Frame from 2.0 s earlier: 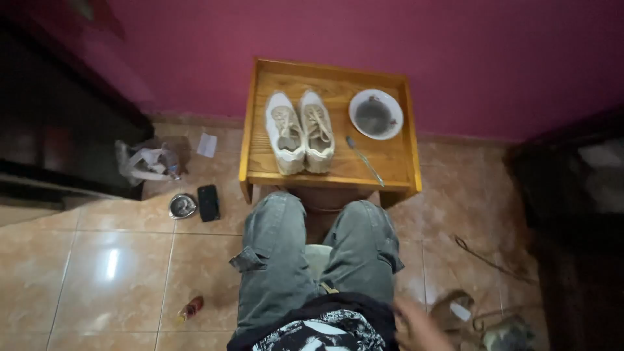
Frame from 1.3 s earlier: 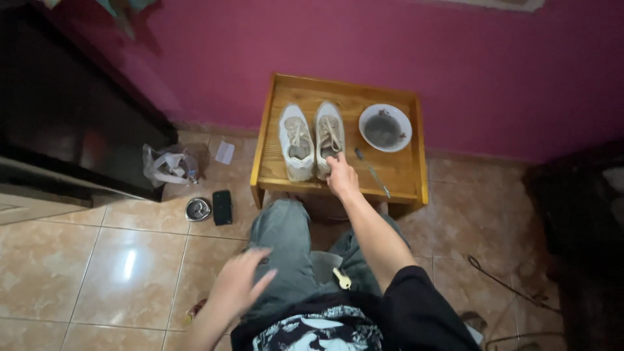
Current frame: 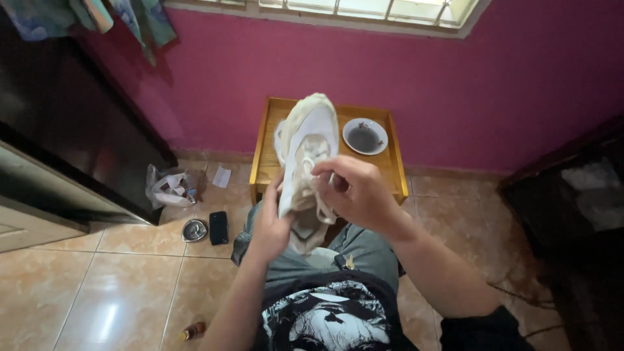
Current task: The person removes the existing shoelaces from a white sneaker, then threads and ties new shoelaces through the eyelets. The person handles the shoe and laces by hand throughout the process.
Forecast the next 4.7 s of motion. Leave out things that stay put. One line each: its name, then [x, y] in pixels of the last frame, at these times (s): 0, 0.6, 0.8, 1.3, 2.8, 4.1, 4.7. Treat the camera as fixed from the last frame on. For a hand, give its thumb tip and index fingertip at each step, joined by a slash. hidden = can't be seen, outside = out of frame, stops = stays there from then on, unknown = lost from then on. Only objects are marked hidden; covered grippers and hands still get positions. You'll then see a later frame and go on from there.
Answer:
white sneaker: [310, 168] [297, 167] [302, 169] [318, 174] [297, 161] [302, 170] [283, 170]
white shoelace: [316, 174] [308, 177] [315, 181] [321, 187] [303, 185] [314, 188] [291, 182]
left hand: [296, 210]/[286, 170] [291, 217]/[274, 173] [294, 221]/[279, 176] [303, 227]/[294, 183] [294, 212]/[279, 187] [291, 210]/[280, 183] [285, 204]/[263, 182]
right hand: [316, 179]/[314, 171] [310, 195]/[317, 185] [317, 194]/[322, 190] [315, 176]/[322, 178] [310, 198]/[312, 194] [430, 249]/[384, 208] [371, 195]/[374, 179]

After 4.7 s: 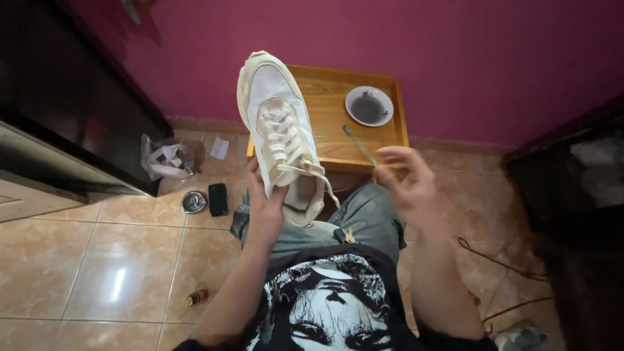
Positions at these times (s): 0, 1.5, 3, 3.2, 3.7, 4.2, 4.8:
white sneaker: [281, 138] [290, 131] [316, 143] [316, 143] [306, 139] stops
white shoelace: [289, 151] [293, 150] [317, 158] [314, 156] [307, 158] [302, 150] [304, 153]
left hand: [283, 175]/[259, 151] [297, 178]/[268, 150] [318, 185]/[298, 154] [319, 192]/[297, 156] [311, 184]/[287, 155] [307, 180]/[279, 151] [305, 180]/[281, 153]
right hand: [375, 167]/[379, 149] [303, 162]/[303, 156] [321, 167]/[323, 164] [316, 171]/[318, 167] [313, 177]/[316, 174] [308, 177]/[308, 169] [320, 173]/[314, 173]

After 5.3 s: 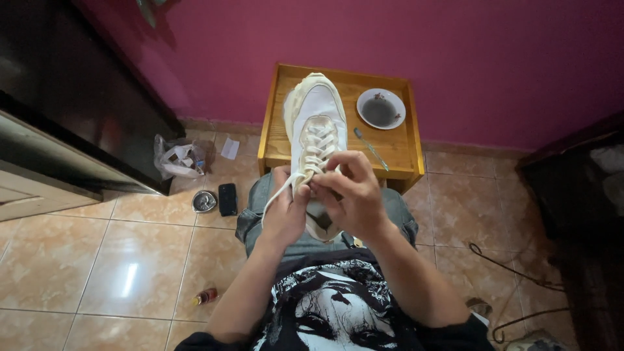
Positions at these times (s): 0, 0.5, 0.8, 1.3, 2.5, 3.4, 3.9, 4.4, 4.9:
white sneaker: [318, 151] [309, 147] [307, 144] [291, 133] [292, 137] [280, 132] [295, 134] [294, 146] [317, 136]
white shoelace: [314, 163] [312, 164] [312, 162] [305, 157] [303, 150] [287, 141] [304, 137] [305, 142] [318, 128]
left hand: [310, 181]/[300, 171] [299, 179]/[289, 168] [305, 181]/[283, 162] [299, 185]/[262, 154] [286, 197]/[265, 158] [269, 169]/[266, 154] [283, 171]/[275, 158] [313, 164]/[298, 148] [322, 153]/[311, 151]
right hand: [314, 181]/[313, 181] [316, 187]/[326, 160] [321, 179]/[320, 180] [319, 183]/[329, 161] [313, 189]/[322, 169] [302, 172]/[305, 152] [333, 161]/[332, 140] [324, 159]/[326, 141] [345, 142]/[346, 127]

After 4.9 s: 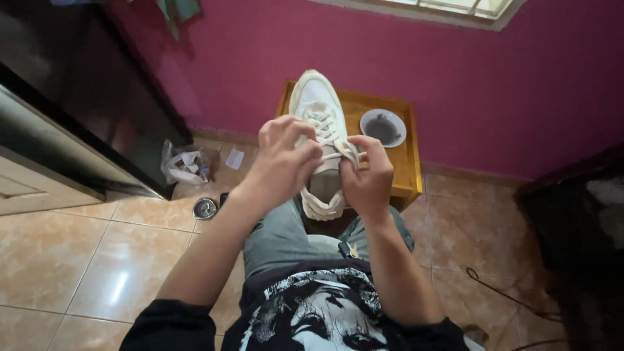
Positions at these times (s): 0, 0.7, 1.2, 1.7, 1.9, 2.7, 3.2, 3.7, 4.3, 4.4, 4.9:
white sneaker: [321, 142] [338, 127] [350, 118] [338, 127] [344, 121] [370, 106] [373, 113] [347, 121] [341, 130] [332, 138] [327, 128]
white shoelace: [323, 135] [340, 121] [345, 116] [351, 113] [352, 107] [372, 99] [375, 104] [347, 118] [346, 112] [350, 122] [332, 121]
left hand: [325, 158]/[314, 155] [346, 150]/[329, 129] [309, 129]/[302, 121] [355, 129]/[344, 128] [345, 152]/[336, 148] [358, 186]/[351, 179] [327, 165]/[331, 147] [338, 162]/[333, 126] [332, 122]/[332, 127] [347, 121]/[345, 125] [335, 168]/[292, 100]
right hand: [347, 150]/[349, 136] [359, 137]/[364, 120] [369, 132]/[380, 110] [358, 136]/[368, 114] [375, 129]/[388, 109] [407, 122]/[423, 102] [399, 136]/[414, 118] [374, 143]/[385, 131] [361, 148]/[370, 123] [353, 152]/[361, 122] [356, 147]/[355, 129]

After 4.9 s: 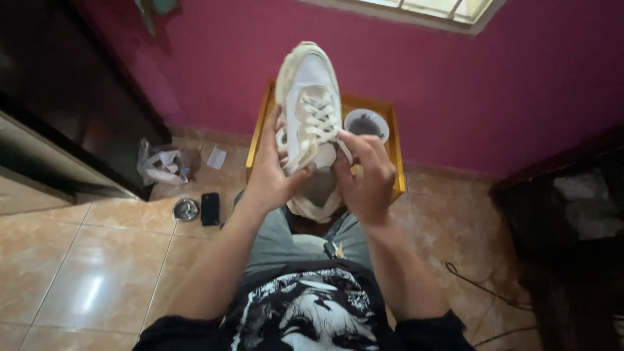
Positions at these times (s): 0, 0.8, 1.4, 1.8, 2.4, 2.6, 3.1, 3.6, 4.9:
white sneaker: [312, 129] [321, 143] [310, 133] [315, 141] [287, 133] [289, 135] [305, 142] [297, 137] [303, 156]
white shoelace: [318, 122] [329, 141] [316, 133] [323, 142] [293, 138] [302, 138] [315, 140] [309, 138] [307, 151]
left hand: [321, 169]/[277, 100] [309, 180]/[291, 119] [292, 161]/[269, 105] [304, 176]/[277, 117] [265, 153]/[241, 111] [269, 155]/[245, 113] [293, 185]/[258, 128] [282, 173]/[254, 126] [303, 180]/[300, 170]
right hand: [341, 147]/[340, 130] [323, 170]/[326, 169] [313, 197]/[318, 195] [310, 180]/[318, 164] [347, 273]/[356, 273] [369, 279]/[355, 262] [330, 168]/[333, 145] [321, 180]/[345, 134] [329, 188]/[327, 152]

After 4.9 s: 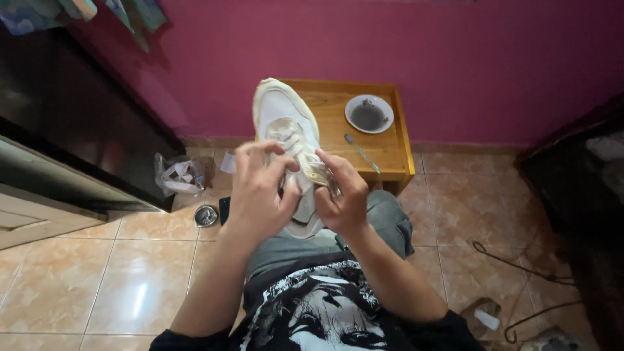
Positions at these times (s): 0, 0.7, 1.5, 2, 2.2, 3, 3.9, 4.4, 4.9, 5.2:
white sneaker: [293, 154] [293, 158] [302, 135] [330, 120] [331, 116] [306, 144] [309, 138] [292, 133] [292, 142] [243, 146]
white shoelace: [296, 149] [293, 151] [300, 125] [323, 112] [330, 112] [310, 143] [312, 145] [298, 143] [299, 140] [261, 160]
left hand: [295, 179]/[292, 169] [302, 176]/[296, 176] [295, 147]/[286, 146] [314, 142]/[295, 97] [321, 169]/[283, 108] [297, 171]/[277, 138] [290, 167]/[264, 134] [277, 164]/[251, 135] [288, 168]/[257, 140] [231, 173]/[212, 151]
right hand: [324, 184]/[317, 148] [326, 180]/[316, 149] [344, 157]/[339, 123] [365, 152]/[368, 115] [363, 153]/[370, 125] [311, 157]/[309, 155] [355, 168]/[347, 164] [319, 191]/[335, 190] [294, 170]/[298, 160] [365, 238]/[369, 235]

